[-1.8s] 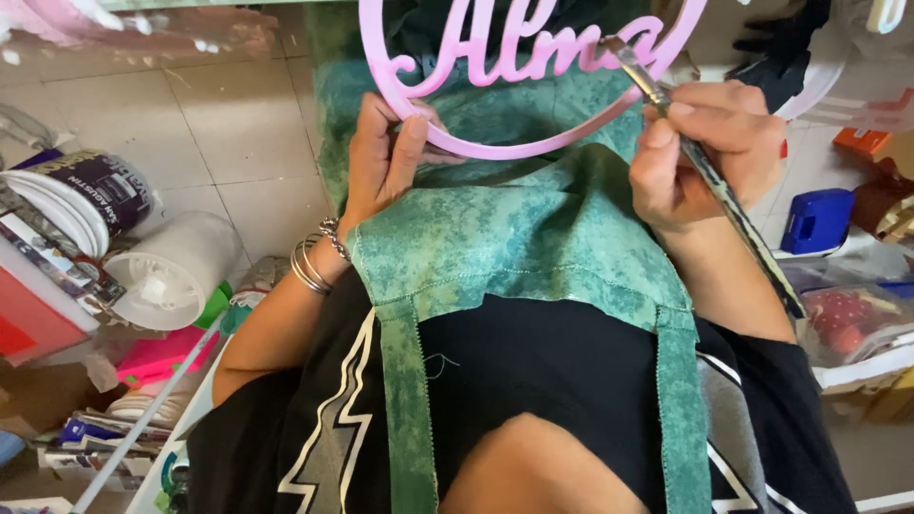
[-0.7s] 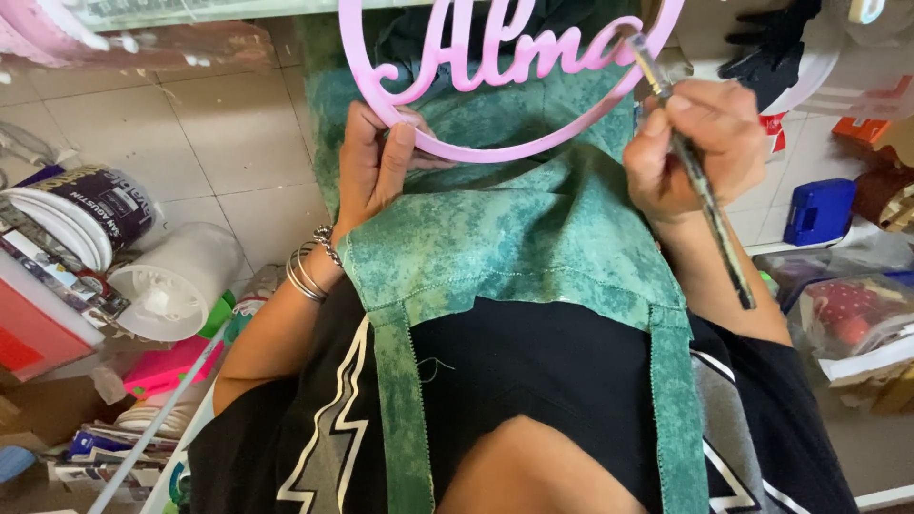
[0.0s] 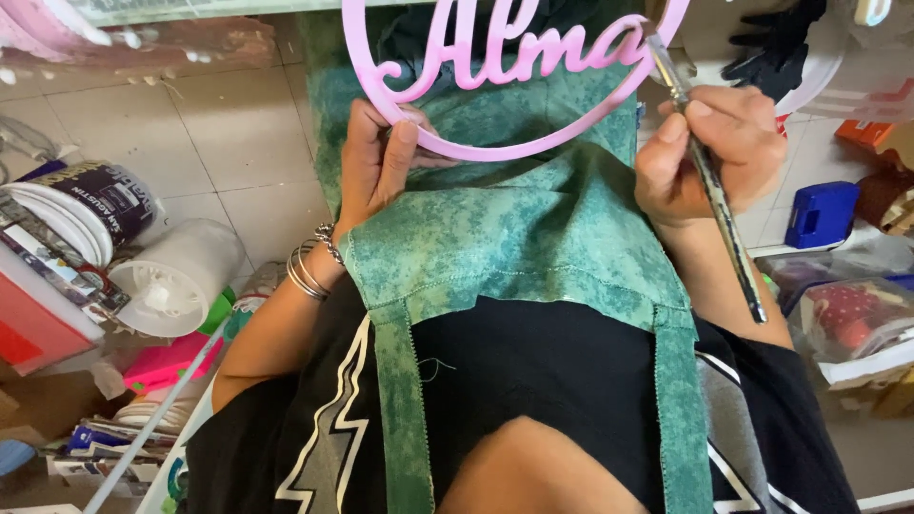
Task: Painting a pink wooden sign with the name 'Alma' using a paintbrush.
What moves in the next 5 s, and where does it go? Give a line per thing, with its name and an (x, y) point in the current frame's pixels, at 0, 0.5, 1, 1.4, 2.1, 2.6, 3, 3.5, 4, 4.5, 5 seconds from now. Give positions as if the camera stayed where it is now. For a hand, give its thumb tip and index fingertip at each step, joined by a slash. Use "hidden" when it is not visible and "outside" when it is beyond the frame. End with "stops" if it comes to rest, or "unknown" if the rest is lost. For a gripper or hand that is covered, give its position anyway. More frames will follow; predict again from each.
dark-handled paintbrush: (706, 171) (792, 129) (797, 156) (695, 170) (741, 172) (740, 177) (754, 169) (664, 163) (680, 165) (657, 158) (642, 159)
right hand: (676, 115)/(689, 117) (759, 73)/(779, 73) (765, 93)/(776, 97) (655, 125)/(673, 114) (695, 118)/(714, 112) (692, 121)/(697, 117) (720, 125)/(735, 118) (622, 122)/(636, 136) (634, 120)/(648, 108) (614, 126)/(626, 113) (591, 124)/(597, 111)

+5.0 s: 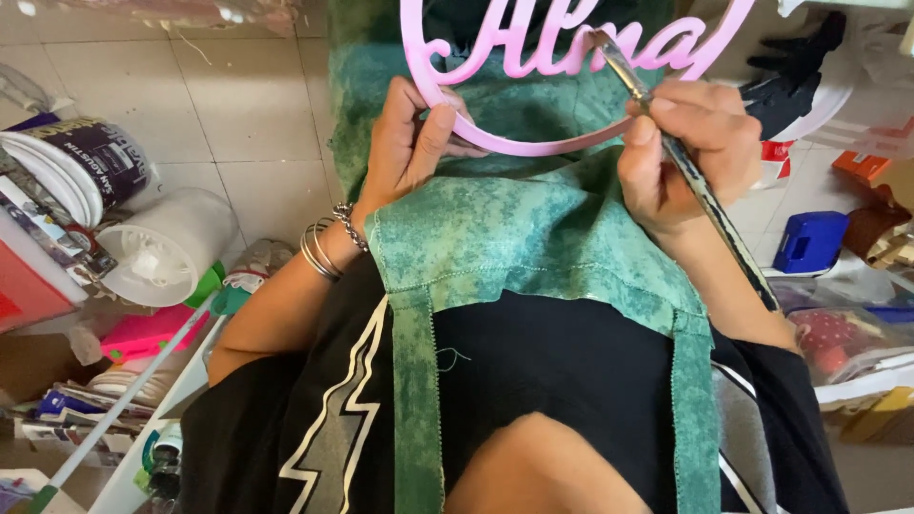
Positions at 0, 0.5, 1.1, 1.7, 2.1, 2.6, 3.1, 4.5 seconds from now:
dark-handled paintbrush: (687, 166) (677, 170) (656, 160) (624, 162) (627, 173) (795, 182) (714, 115) (735, 143)
right hand: (641, 125)/(643, 113) (629, 128)/(629, 131) (608, 116)/(609, 117) (580, 119)/(591, 102) (573, 113)/(572, 117) (755, 193)/(758, 160) (646, 104)/(652, 84) (646, 98)/(657, 86)

